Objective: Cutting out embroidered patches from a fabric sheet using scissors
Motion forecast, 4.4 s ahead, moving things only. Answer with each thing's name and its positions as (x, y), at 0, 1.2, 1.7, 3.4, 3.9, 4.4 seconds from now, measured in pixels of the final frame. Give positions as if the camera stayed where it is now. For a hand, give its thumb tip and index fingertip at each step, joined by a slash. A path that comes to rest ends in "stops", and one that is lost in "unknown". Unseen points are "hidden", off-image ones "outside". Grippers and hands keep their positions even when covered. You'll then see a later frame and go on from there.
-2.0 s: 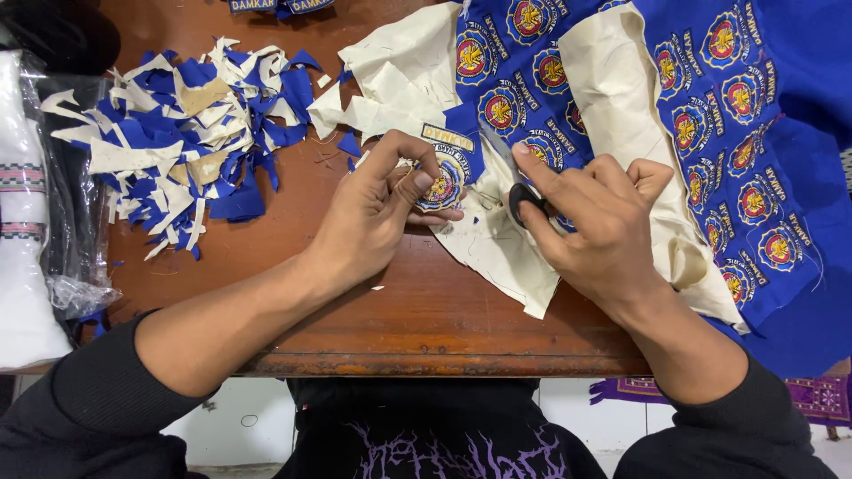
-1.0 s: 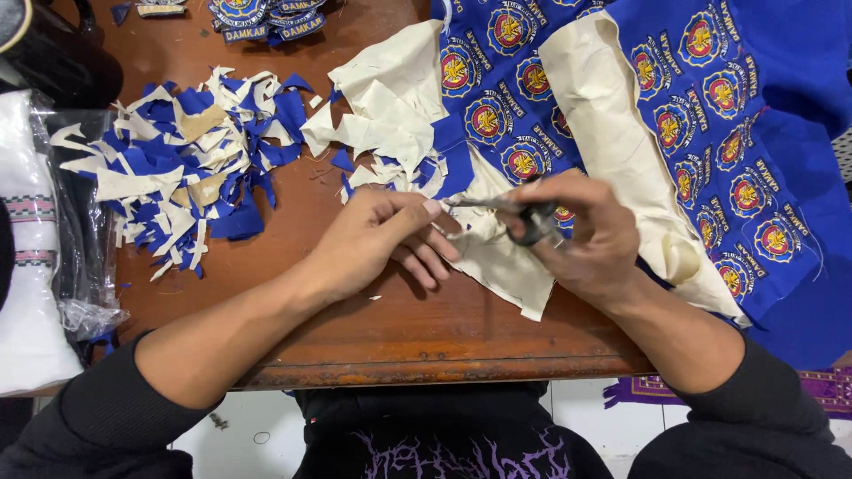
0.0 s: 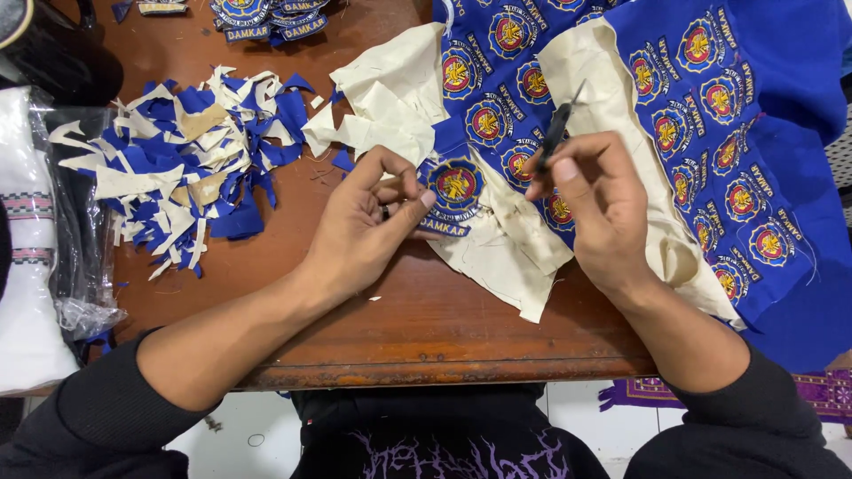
black-handled scissors: (556, 129) (486, 185) (514, 202) (530, 222) (551, 205) (562, 182)
cut-out embroidered DAMKAR patch: (453, 193) (468, 242) (413, 137) hidden hidden hidden
blue embroidered patch sheet with cream backing: (663, 153) (663, 153) (663, 153) hidden hidden (737, 70)
left hand: (431, 195)/(419, 189) (457, 239)/(451, 239) (393, 148)/(390, 150) unknown
right hand: (564, 164)/(555, 162) (500, 226)/(500, 226) (517, 179)/(539, 173) (523, 244)/(532, 239) (545, 236)/(550, 227) (537, 237)/(555, 208)

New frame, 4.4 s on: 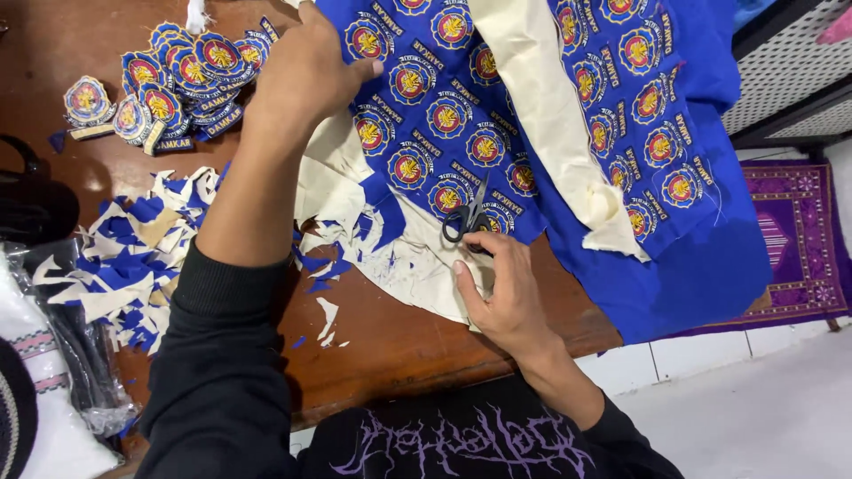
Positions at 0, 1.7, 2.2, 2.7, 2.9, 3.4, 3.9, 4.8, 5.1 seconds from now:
black-handled scissors: (470, 220) (474, 234) (483, 244) (471, 262) (487, 280) (522, 316) (561, 379) (508, 372) (495, 360)
blue embroidered patch sheet with cream backing: (586, 106) hidden hidden hidden (498, 207) (452, 199) (447, 196) (462, 189) (468, 193)
right hand: (459, 270)/(469, 242) (468, 274)/(467, 252) (479, 283)/(476, 266) (469, 284)/(472, 278) (466, 286)/(478, 256) (524, 329)/(549, 325) (550, 410)/(543, 372) (508, 439)/(465, 358) (504, 398)/(453, 354)

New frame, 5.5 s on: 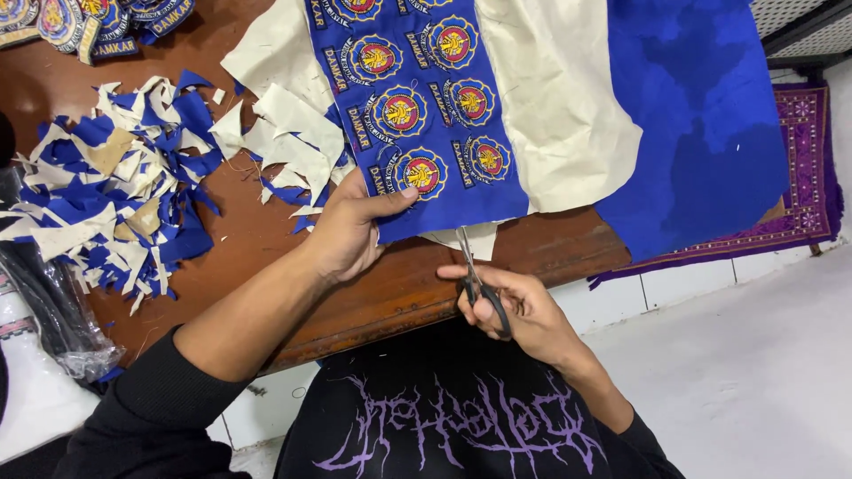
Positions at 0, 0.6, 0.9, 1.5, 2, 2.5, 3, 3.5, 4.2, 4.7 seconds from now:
black-handled scissors: (477, 282) (472, 265) (469, 267) (472, 274) (471, 271) (465, 269) (465, 267) (464, 265) (456, 255) (452, 249)
blue embroidered patch sheet with cream backing: (486, 87) (476, 72) (473, 79) (476, 104) (477, 104) (474, 100) (475, 101) (474, 98) (470, 91) (466, 88)
left hand: (420, 188)/(419, 158) (416, 181)/(415, 152) (429, 192)/(425, 165) (447, 228)/(439, 221) (449, 228)/(443, 222) (439, 210)/(436, 212) (443, 213)/(438, 216) (439, 212)/(436, 217) (435, 200)/(432, 203) (427, 192)/(425, 197)
right hand: (477, 300)/(449, 273) (466, 277)/(447, 267) (462, 280)/(449, 271) (465, 281)/(448, 278) (463, 280)/(447, 277) (452, 282)/(446, 275) (452, 278)/(444, 274) (449, 275)/(442, 270) (438, 256)/(436, 262) (433, 256)/(433, 253)

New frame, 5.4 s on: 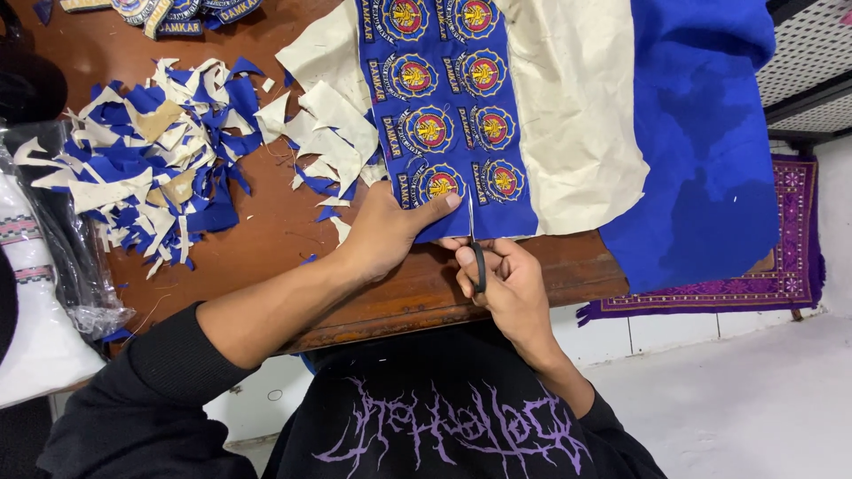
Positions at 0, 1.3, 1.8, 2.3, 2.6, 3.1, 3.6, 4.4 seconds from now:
black-handled scissors: (474, 243) (505, 242) (498, 236) (479, 227) (475, 226) (474, 222) (473, 209) (474, 204)
blue embroidered patch sheet with cream backing: (507, 100) (512, 110) (509, 111) (508, 107) (508, 105) (508, 95) (506, 80) (499, 70)
left hand: (456, 181)/(450, 187) (459, 183)/(456, 186) (445, 176)/(445, 168) (443, 175)/(444, 168) (441, 173)/(445, 168) (440, 172)/(445, 166) (439, 166)/(443, 173) (442, 171)/(448, 186)
right hand: (459, 249)/(454, 246) (513, 255)/(494, 254) (507, 232)/(496, 257) (481, 228)/(471, 240) (471, 232)/(459, 228) (465, 231)/(456, 225) (464, 213)/(453, 217) (464, 204)/(451, 209)

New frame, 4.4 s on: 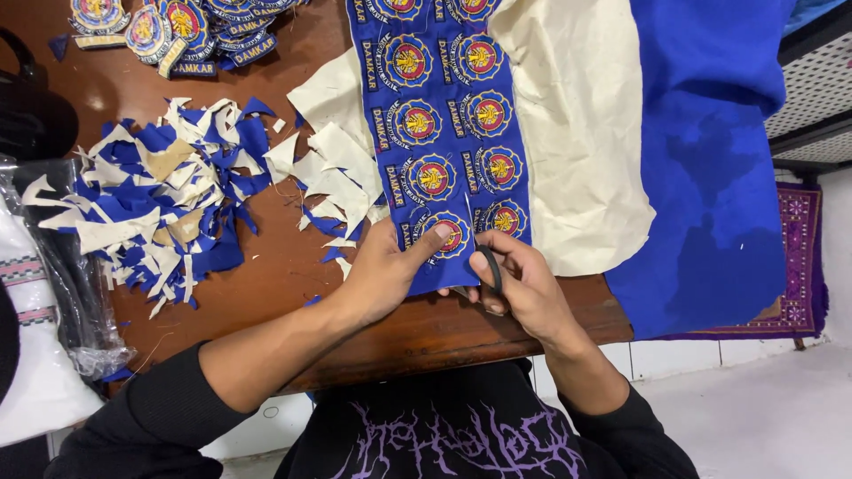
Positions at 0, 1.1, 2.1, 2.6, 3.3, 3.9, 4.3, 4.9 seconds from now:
black-handled scissors: (483, 253) (484, 278) (488, 275) (483, 277) (482, 271) (474, 275) (471, 270) (472, 266)
blue embroidered patch sheet with cream backing: (514, 129) (504, 158) (503, 163) (502, 162) (501, 163) (498, 167) stops
left hand: (453, 224)/(458, 238) (440, 210)/(447, 213) (457, 225)/(458, 218) (452, 223)/(453, 212) (454, 222)/(455, 214) (440, 202)/(434, 202) stops
right hand: (474, 254)/(460, 255) (480, 296)/(472, 284) (481, 278)/(463, 279) (471, 285)/(461, 282) (473, 280)/(466, 277) (462, 287)/(460, 284) (460, 280)/(454, 279) (461, 273)/(454, 279)

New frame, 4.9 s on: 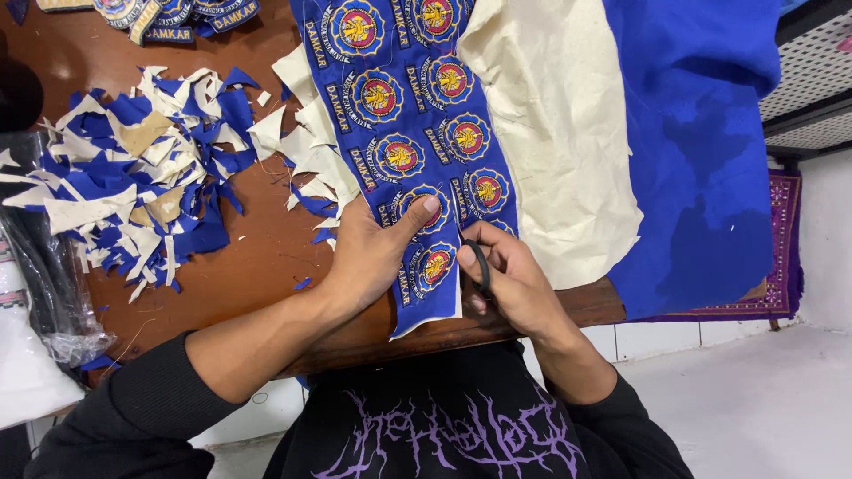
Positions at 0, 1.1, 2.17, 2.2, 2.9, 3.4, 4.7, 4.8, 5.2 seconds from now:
black-handled scissors: (469, 246) (472, 254) (472, 242) (472, 242) (468, 250) (467, 248) (483, 263) stops
blue embroidered patch sheet with cream backing: (493, 144) (489, 152) (483, 142) (483, 141) (479, 152) (475, 154) (494, 159) stops
left hand: (437, 185)/(433, 181) (424, 176)/(421, 175) (426, 179)/(425, 182) (425, 176)/(423, 179) (408, 176)/(412, 175) (409, 181)/(414, 175) (433, 197)/(415, 151) (433, 199)/(415, 152) (437, 205)/(418, 157)
right hand: (458, 253)/(450, 260) (464, 263)/(465, 264) (468, 253)/(470, 256) (468, 255)/(471, 257) (464, 267)/(468, 263) (463, 261)/(465, 257) (468, 280)/(469, 259) (468, 282)/(469, 260) (472, 274)/(472, 258)

